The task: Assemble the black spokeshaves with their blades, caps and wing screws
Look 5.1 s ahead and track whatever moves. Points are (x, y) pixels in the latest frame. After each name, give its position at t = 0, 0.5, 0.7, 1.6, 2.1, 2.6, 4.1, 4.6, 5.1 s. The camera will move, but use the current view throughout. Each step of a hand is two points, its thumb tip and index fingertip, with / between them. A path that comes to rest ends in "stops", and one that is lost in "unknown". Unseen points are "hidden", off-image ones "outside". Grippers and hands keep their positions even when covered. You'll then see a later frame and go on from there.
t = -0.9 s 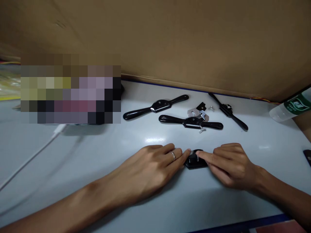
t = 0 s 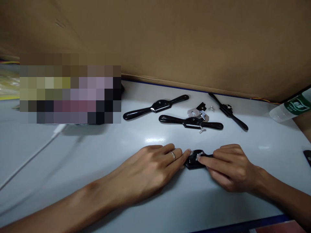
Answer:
right hand: (211, 161)/(201, 163) (212, 158)/(199, 154) (212, 157)/(201, 156) (212, 160)/(203, 165) (212, 160)/(202, 163) (212, 159)/(198, 154) (211, 158)/(197, 156) (213, 155)/(202, 158) (212, 159)/(197, 158)

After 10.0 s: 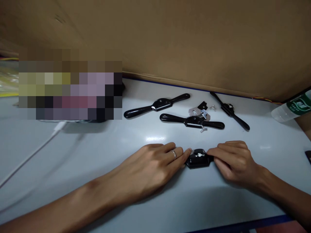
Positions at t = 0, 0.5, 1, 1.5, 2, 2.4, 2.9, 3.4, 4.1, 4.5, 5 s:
right hand: (217, 151)/(209, 159) (216, 152)/(208, 158) (216, 151)/(208, 157) (216, 155)/(204, 159) (214, 157)/(203, 161) (213, 157)/(201, 161) (215, 154)/(200, 150) (214, 153)/(203, 156) (211, 154)/(204, 158) stops

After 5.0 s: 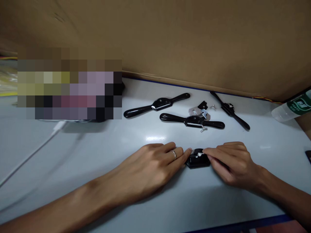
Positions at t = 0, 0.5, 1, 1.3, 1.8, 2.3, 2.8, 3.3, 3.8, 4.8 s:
left hand: (178, 160)/(190, 152) (177, 160)/(191, 152) (178, 161)/(191, 152) (177, 160)/(191, 152) (176, 162)/(192, 153) (177, 164)/(192, 155) (177, 164)/(193, 155) (183, 161)/(189, 155) (181, 159)/(189, 152) (168, 132)/(180, 123)
right hand: (212, 154)/(205, 157) (206, 157)/(205, 158) (198, 158)/(207, 161) (198, 157)/(208, 163) (198, 156)/(209, 166) (199, 155)/(208, 166) (202, 153)/(213, 166) (218, 140)/(228, 154) (214, 145)/(222, 155) (218, 142)/(214, 143)

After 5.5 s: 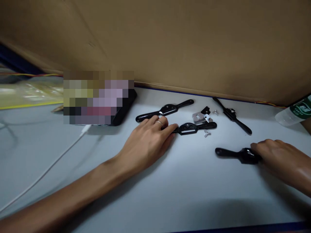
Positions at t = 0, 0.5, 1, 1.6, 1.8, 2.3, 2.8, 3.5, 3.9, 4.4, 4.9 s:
black spokeshave with fitted cap: (249, 156) (240, 135) (240, 126) stops
black spokeshave body: (188, 128) (186, 132) (202, 169) (203, 174) (204, 174) (206, 173) (205, 171) (195, 154) (200, 153) (203, 156) (203, 159)
black spokeshave body: (169, 109) (169, 109) (169, 109) (169, 109) (169, 109) (171, 109) (182, 119) (179, 127) stops
silver wing screw: (250, 152) hidden hidden (239, 124) stops
black spokeshave cap: hidden hidden hidden hidden hidden hidden hidden (213, 129) (222, 140) (228, 141) (205, 157)
left hand: (171, 133)/(173, 129) (174, 137)/(167, 141) (188, 166)/(181, 171) (188, 176)/(182, 174) (189, 177)/(183, 175) (192, 178)/(186, 170) (189, 176)/(185, 171) (181, 156)/(177, 159) (181, 154)/(188, 150) (179, 153)/(190, 152) (181, 158)/(192, 157)
right hand: (268, 156)/(254, 157) (249, 143)/(251, 149) (225, 131)/(221, 131) (208, 151)/(198, 136) (213, 147)/(201, 134) (191, 105)/(184, 106) (203, 119)/(198, 118) (219, 133)/(209, 128) (221, 140)/(220, 139) (226, 134)/(228, 137) (206, 151)/(207, 158)

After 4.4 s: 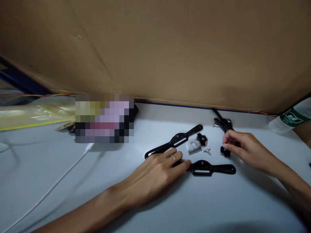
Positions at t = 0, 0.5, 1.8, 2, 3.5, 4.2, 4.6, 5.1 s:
black spokeshave cap: (225, 151) (204, 169) stops
black spokeshave cap: (202, 139) (202, 139) (210, 140) (217, 143) stops
slotted steel blade: (203, 142) (203, 142) (203, 142) (203, 142) (203, 142) (204, 140) (204, 141) (213, 148)
silver wing screw: (216, 125) (216, 125) (216, 125) (216, 125) (214, 125) (200, 132) (194, 137) (194, 137)
left hand: (179, 167)/(189, 164) (180, 172)/(191, 170) stops
right hand: (223, 145)/(225, 148) (204, 164)/(206, 170) (219, 142)/(210, 137) (223, 137)/(220, 138) (219, 137)/(214, 126) (211, 151)/(204, 130) (216, 147)/(204, 140) (215, 151)/(217, 145)

